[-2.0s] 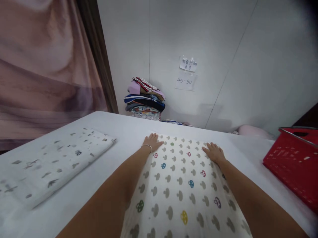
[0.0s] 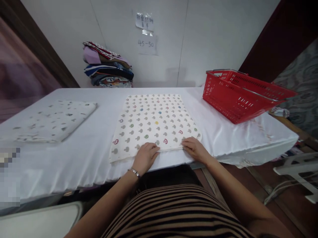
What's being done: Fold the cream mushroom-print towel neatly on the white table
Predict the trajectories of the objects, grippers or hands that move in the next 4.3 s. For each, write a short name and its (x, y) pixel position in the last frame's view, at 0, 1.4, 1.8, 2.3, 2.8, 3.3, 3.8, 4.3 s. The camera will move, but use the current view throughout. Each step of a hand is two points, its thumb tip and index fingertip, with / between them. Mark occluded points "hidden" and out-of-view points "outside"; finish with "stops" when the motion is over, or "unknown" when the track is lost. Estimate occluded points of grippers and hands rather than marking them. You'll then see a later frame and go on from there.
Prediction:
left hand: (158, 152)/(160, 150) (159, 149)/(162, 149) (158, 148)/(164, 147) (167, 150)/(169, 149) (167, 147)/(169, 146) (174, 148)/(174, 147) (174, 144)/(175, 145) (174, 144)/(175, 145)

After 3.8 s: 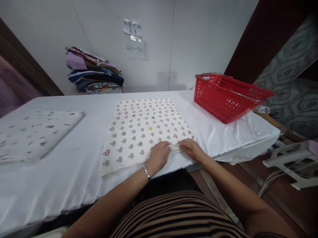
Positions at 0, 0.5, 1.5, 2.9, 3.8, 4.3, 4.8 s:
left hand: (169, 150)/(171, 151) (170, 150)/(171, 151) (174, 150)/(175, 150) (175, 154)/(175, 152) (175, 150)/(175, 150) (174, 149)/(174, 150) (176, 153)/(175, 154)
right hand: (180, 146)/(177, 146) (183, 150)/(178, 145) (186, 150)/(183, 152) (185, 149)/(184, 151) (185, 151)/(182, 150) (183, 148)/(180, 148) (186, 150)/(184, 152)

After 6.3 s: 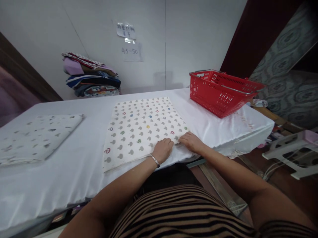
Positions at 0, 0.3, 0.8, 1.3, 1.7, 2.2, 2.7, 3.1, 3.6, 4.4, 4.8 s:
left hand: (171, 145)/(171, 145) (172, 148)/(171, 149) (172, 149)/(172, 149) (170, 148)/(172, 149) (171, 149)/(172, 149) (171, 150)/(172, 149) (174, 149)/(174, 148) (166, 150)/(166, 150) (134, 157)/(137, 154) (146, 157)/(147, 157) (147, 157)/(147, 160)
right hand: (181, 141)/(179, 141) (180, 145)/(179, 145) (183, 146)/(179, 146) (182, 146)/(179, 145) (183, 147)/(180, 146) (187, 141)/(183, 141) (180, 147)/(173, 145) (181, 147)/(176, 147) (180, 147)/(175, 148) (169, 154)/(165, 152) (165, 152)/(165, 155)

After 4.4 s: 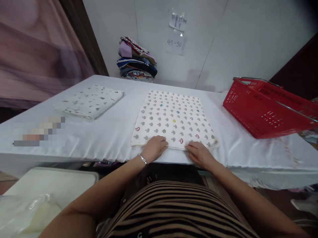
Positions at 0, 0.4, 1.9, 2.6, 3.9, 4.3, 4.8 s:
left hand: (167, 147)/(168, 146) (168, 147)/(166, 149) (169, 147)/(167, 147) (166, 146)/(167, 147) (161, 147)/(166, 147) (162, 149)/(166, 146) (133, 143)/(140, 141)
right hand: (189, 153)/(185, 149) (185, 149)/(184, 151) (187, 150)/(184, 150) (193, 149)/(185, 147) (185, 151)/(179, 150) (173, 148)/(168, 147) (168, 153)/(166, 148)

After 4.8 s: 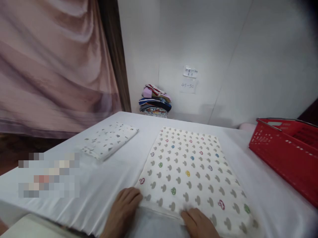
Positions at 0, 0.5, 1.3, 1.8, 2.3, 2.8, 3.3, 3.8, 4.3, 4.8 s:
left hand: (136, 205)/(146, 202) (163, 225)/(178, 214) (182, 217)/(181, 218) stops
right hand: (181, 226)/(179, 214) (185, 224)/(184, 221) outside/(237, 227) (265, 219)/(271, 234) (258, 208)/(266, 217) (259, 221)/(270, 234) (257, 224)/(267, 236) (246, 198)/(256, 211) (251, 223)/(264, 237) (248, 223)/(263, 237)

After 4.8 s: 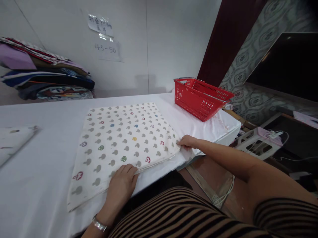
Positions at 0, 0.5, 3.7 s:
cream mushroom-print towel: (125, 136) (125, 135) (132, 131)
left hand: (135, 173)/(136, 174) (136, 173)/(137, 174) (154, 126)/(154, 124)
right hand: (176, 144)/(182, 145) (178, 140)/(180, 139) (181, 142)/(180, 137)

